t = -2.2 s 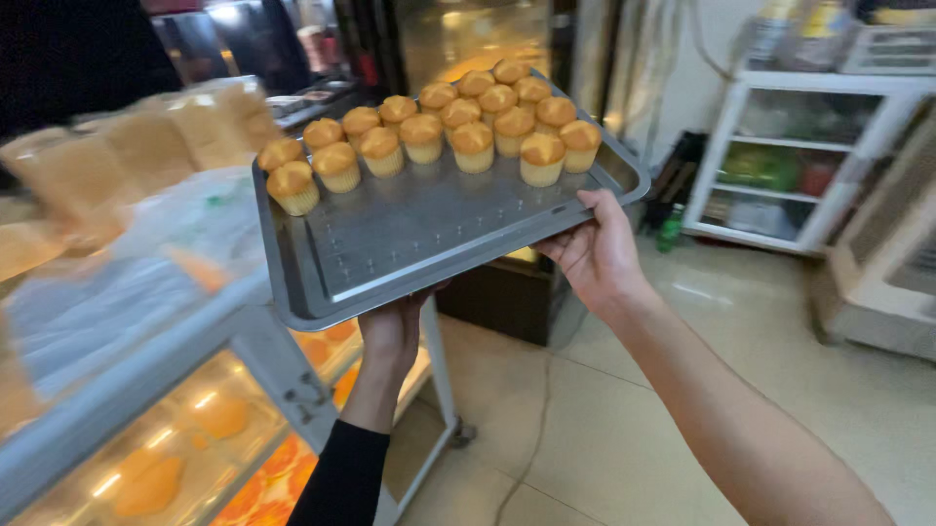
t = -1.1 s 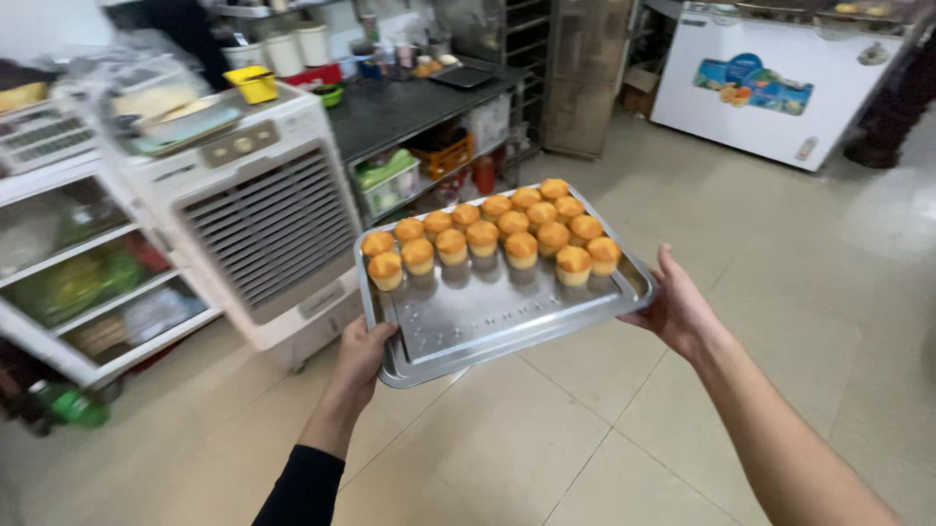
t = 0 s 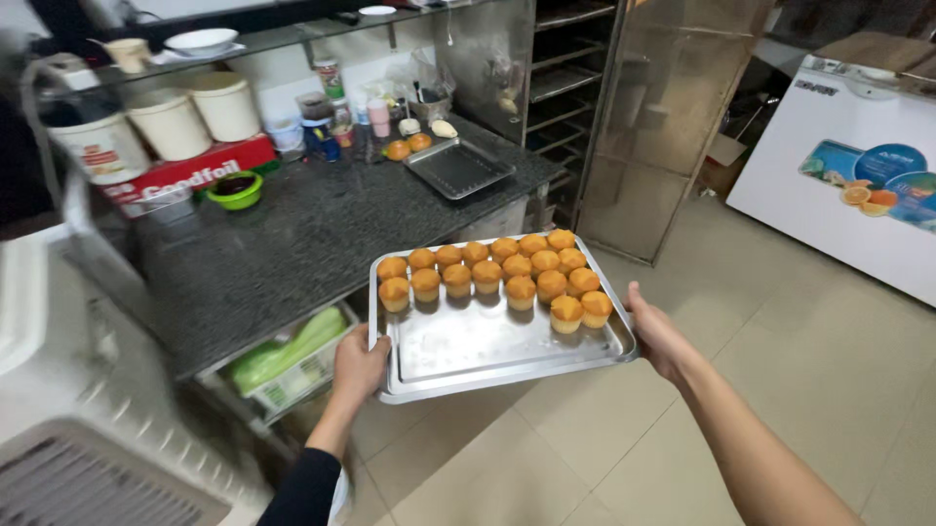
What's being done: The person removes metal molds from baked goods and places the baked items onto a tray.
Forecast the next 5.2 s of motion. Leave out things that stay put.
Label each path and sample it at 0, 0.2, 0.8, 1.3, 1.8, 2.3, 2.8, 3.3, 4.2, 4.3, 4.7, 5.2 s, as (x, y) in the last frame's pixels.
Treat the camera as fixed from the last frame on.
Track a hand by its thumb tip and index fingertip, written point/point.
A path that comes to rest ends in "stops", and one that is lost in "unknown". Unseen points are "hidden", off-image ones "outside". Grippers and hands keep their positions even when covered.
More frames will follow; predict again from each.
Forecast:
silver serving tray: (497, 314) (518, 254) (480, 176) (457, 177) (455, 179) (458, 149) stops
large stained baking sheet: hidden hidden hidden hidden hidden hidden (557, 81) (557, 81) (561, 78) (563, 76) (601, 80) (630, 84)
left hand: (386, 335)/(381, 326) (422, 273)/(415, 268) (427, 194)/(419, 194) (413, 189)/(407, 191) (411, 191)/(400, 196) (452, 97)/(441, 88) (653, 20)/outside (605, 25)/(603, 31) (567, 93)/(561, 94) (570, 97)/(568, 98) (622, 112)/(615, 112) (663, 104)/(655, 105)
right hand: (632, 284)/(607, 314) (638, 224)/(617, 249) (553, 151)/(541, 170) (515, 155)/(511, 171) (516, 160)/(513, 174) (540, 88)/(532, 102) outside/(647, 3) outside (660, 38)/(652, 45) (663, 42)/(655, 50) (660, 69)/(651, 78) (672, 80)/(665, 100)

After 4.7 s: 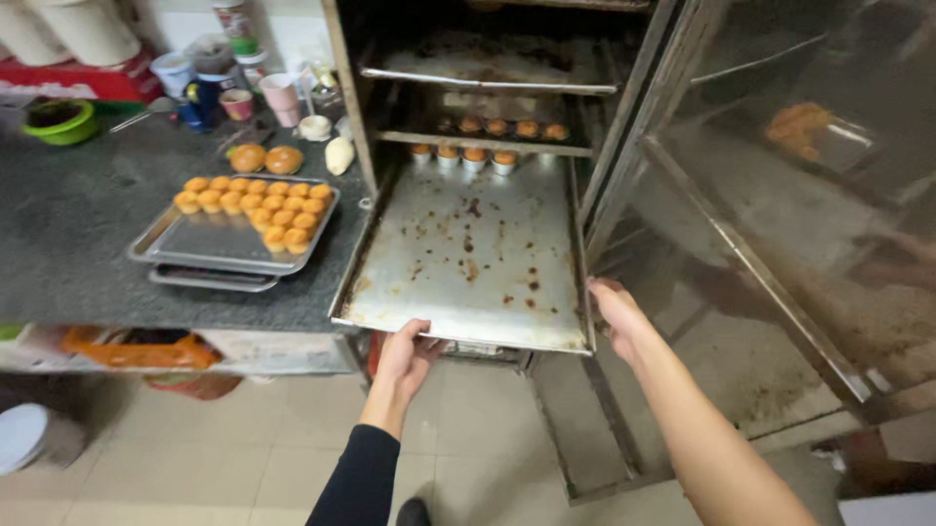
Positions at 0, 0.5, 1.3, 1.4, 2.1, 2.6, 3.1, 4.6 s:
large stained baking sheet: (471, 241) (449, 291) (111, 421) (20, 420) outside outside outside outside
small round metal mold: (503, 165) (503, 165) (503, 165) (503, 165) (503, 165) (503, 165) (503, 165) outside
small golden cupcake: (503, 156) (503, 156) (503, 156) (503, 156) (503, 156) (503, 156) (503, 156) (35, 236)
left hand: (425, 325)/(424, 315) (370, 398)/(369, 385) outside outside outside outside outside outside
right hand: (590, 283)/(584, 283) (565, 327)/(550, 346) (250, 474)/(264, 480) (161, 467)/(183, 471) outside outside/(3, 311) (14, 245)/(26, 259) (62, 198)/(63, 209)

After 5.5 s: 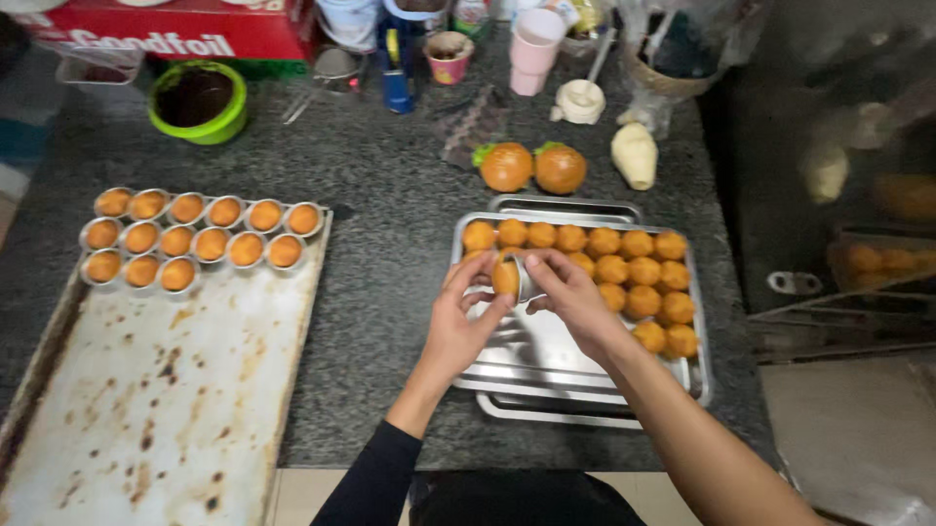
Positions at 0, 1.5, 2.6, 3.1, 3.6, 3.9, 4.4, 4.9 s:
small round metal mold: (516, 278) (572, 261) (253, 324) stops
small round metal mold: (178, 278) (178, 278) (192, 286) (198, 309) (382, 283) (480, 279) (561, 266) (632, 246)
small golden cupcake: (505, 278) (575, 304) stops
small golden cupcake: (177, 275) (177, 275) (190, 284) (198, 306) (369, 285) (428, 285) (517, 287) (548, 295)
left hand: (508, 298)/(493, 254) (573, 309)/(540, 259) (190, 290)/(149, 261) (191, 315)/(164, 268) (367, 308)/(338, 255) (453, 276)/(466, 264) (523, 294)/(512, 262) (560, 312)/(548, 260)
right hand: (534, 261)/(516, 261) (612, 244)/(594, 242) (304, 282)/(306, 286) (304, 278)/(303, 283) (381, 266)/(366, 263) (468, 278)/(465, 255) (565, 264)/(562, 243) (652, 231)/(640, 229)

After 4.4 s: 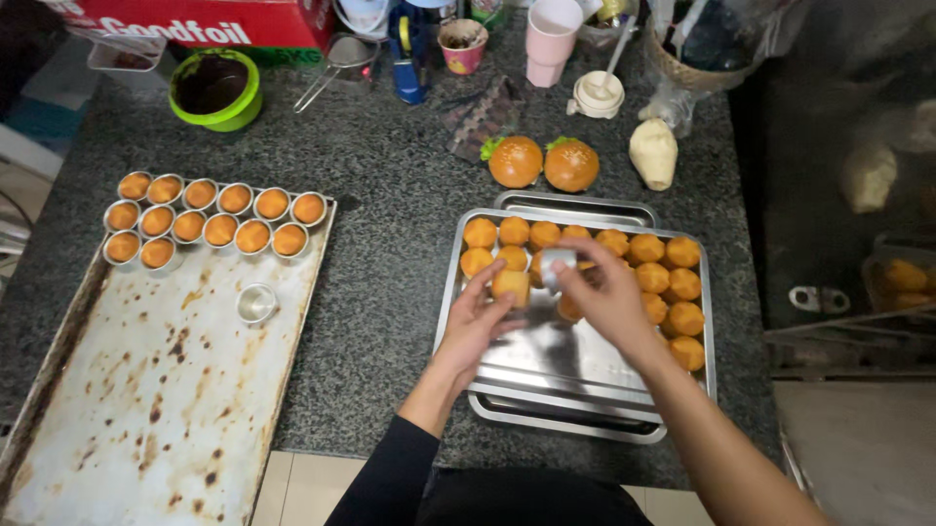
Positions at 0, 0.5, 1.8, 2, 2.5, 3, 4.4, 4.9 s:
small round metal mold: (557, 267) (640, 250) (187, 319) (193, 315) stops
small round metal mold: (156, 254) (156, 254) (156, 254) (156, 254) (156, 259) (167, 276) (520, 266) (587, 253)
small golden cupcake: (510, 286) (544, 296) (531, 297) stops
small golden cupcake: (156, 251) (156, 251) (156, 251) (156, 251) (159, 257) (170, 276) (483, 289) (503, 291)
left hand: (511, 297)/(504, 262) (551, 316)/(541, 262) (202, 335)/(163, 275) (202, 331)/(166, 269) (155, 260)/(114, 231) (167, 286)/(114, 236) (474, 294)/(476, 267) (511, 305)/(491, 256)
right hand: (555, 269)/(556, 245) (653, 238)/(642, 234) (317, 272)/(318, 277) (301, 265)/(303, 269) (270, 251)/(278, 250) (265, 256)/(271, 259) (509, 269)/(519, 249) (597, 237)/(594, 236)

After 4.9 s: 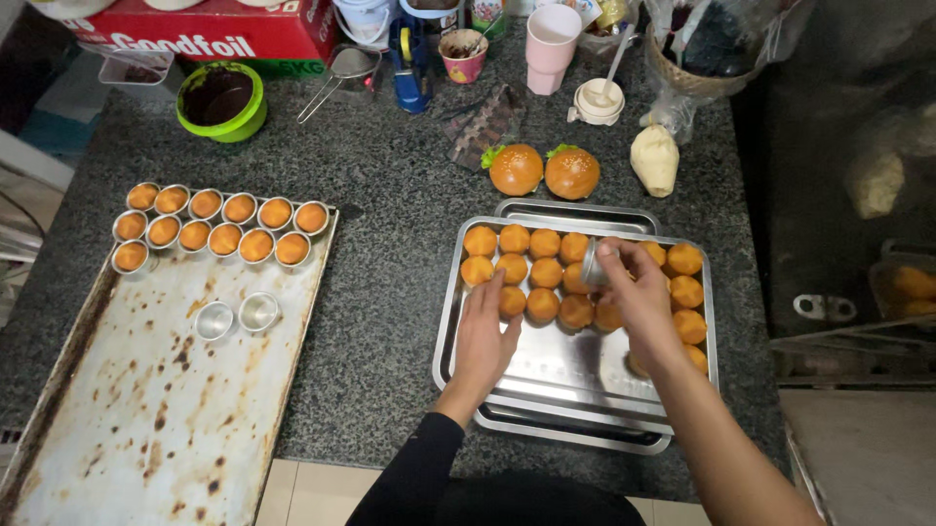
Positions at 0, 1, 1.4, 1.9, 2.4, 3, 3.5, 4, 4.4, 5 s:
small round metal mold: (595, 263) (413, 300) (147, 319) (162, 328) stops
small round metal mold: (130, 259) (130, 259) (130, 259) (130, 259) (118, 262) (344, 258) (470, 279) (538, 264) (558, 266) (370, 303)
small golden cupcake: (129, 256) (129, 256) (129, 256) (129, 256) (114, 261) (335, 260) (398, 281) (454, 300) (469, 302) (470, 302)
left hand: (518, 316)/(498, 267) (420, 326)/(387, 264) (155, 315)/(116, 290) (116, 291)/(93, 262) (119, 262)/(60, 231) (305, 287)/(278, 235) (431, 280)/(451, 274) (457, 316)/(434, 267) (473, 322)/(458, 263) (359, 323)/(323, 265)
right hand: (604, 249)/(601, 246) (427, 280)/(418, 276) (276, 291)/(278, 289) (258, 246)/(260, 253) (242, 242)/(247, 245) (335, 241)/(329, 241) (438, 291)/(447, 257) (527, 252)/(533, 237) (550, 252)/(557, 242) (368, 288)/(369, 276)

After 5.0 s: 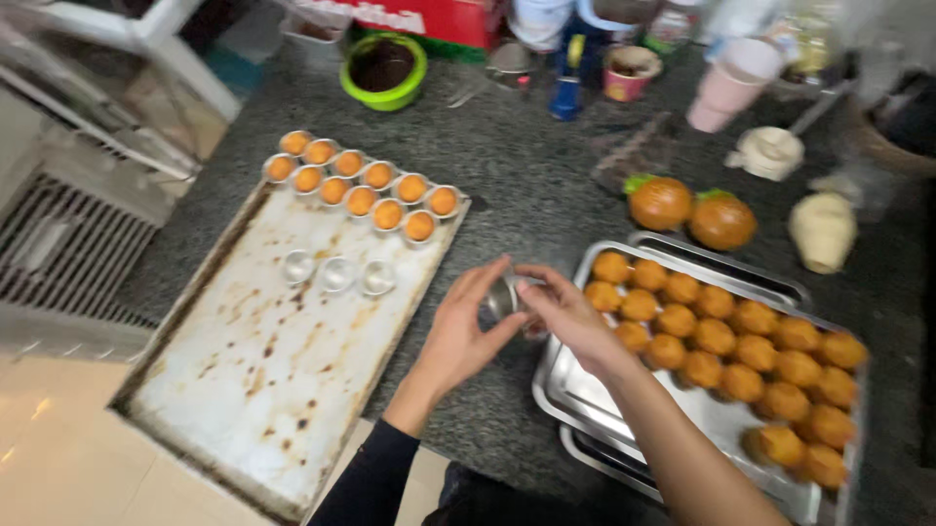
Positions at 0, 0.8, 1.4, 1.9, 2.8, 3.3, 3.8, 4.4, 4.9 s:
small round metal mold: (502, 298) hidden hidden (352, 308) stops
small round metal mold: (418, 228) (418, 228) (421, 232) (570, 281) (885, 428) (881, 439) (861, 412) (456, 298) (409, 255)
small golden cupcake: (418, 225) (418, 225) (424, 233) (563, 278) (728, 423) (742, 413) (730, 415) stops
left hand: (517, 320)/(499, 255) (392, 257)/(370, 226) (422, 246)/(414, 197) (559, 282)/(560, 250) (763, 461)/(766, 393) (778, 451)/(779, 390) (763, 451)/(753, 377) (471, 316)/(450, 263) (411, 265)/(411, 234)
right hand: (523, 287)/(516, 274) (458, 263)/(459, 260) (489, 254)/(486, 253) (585, 273)/(574, 260) outside/(909, 411) outside/(908, 435) (915, 415)/(883, 394) (515, 295)/(507, 288) (488, 266)/(484, 263)

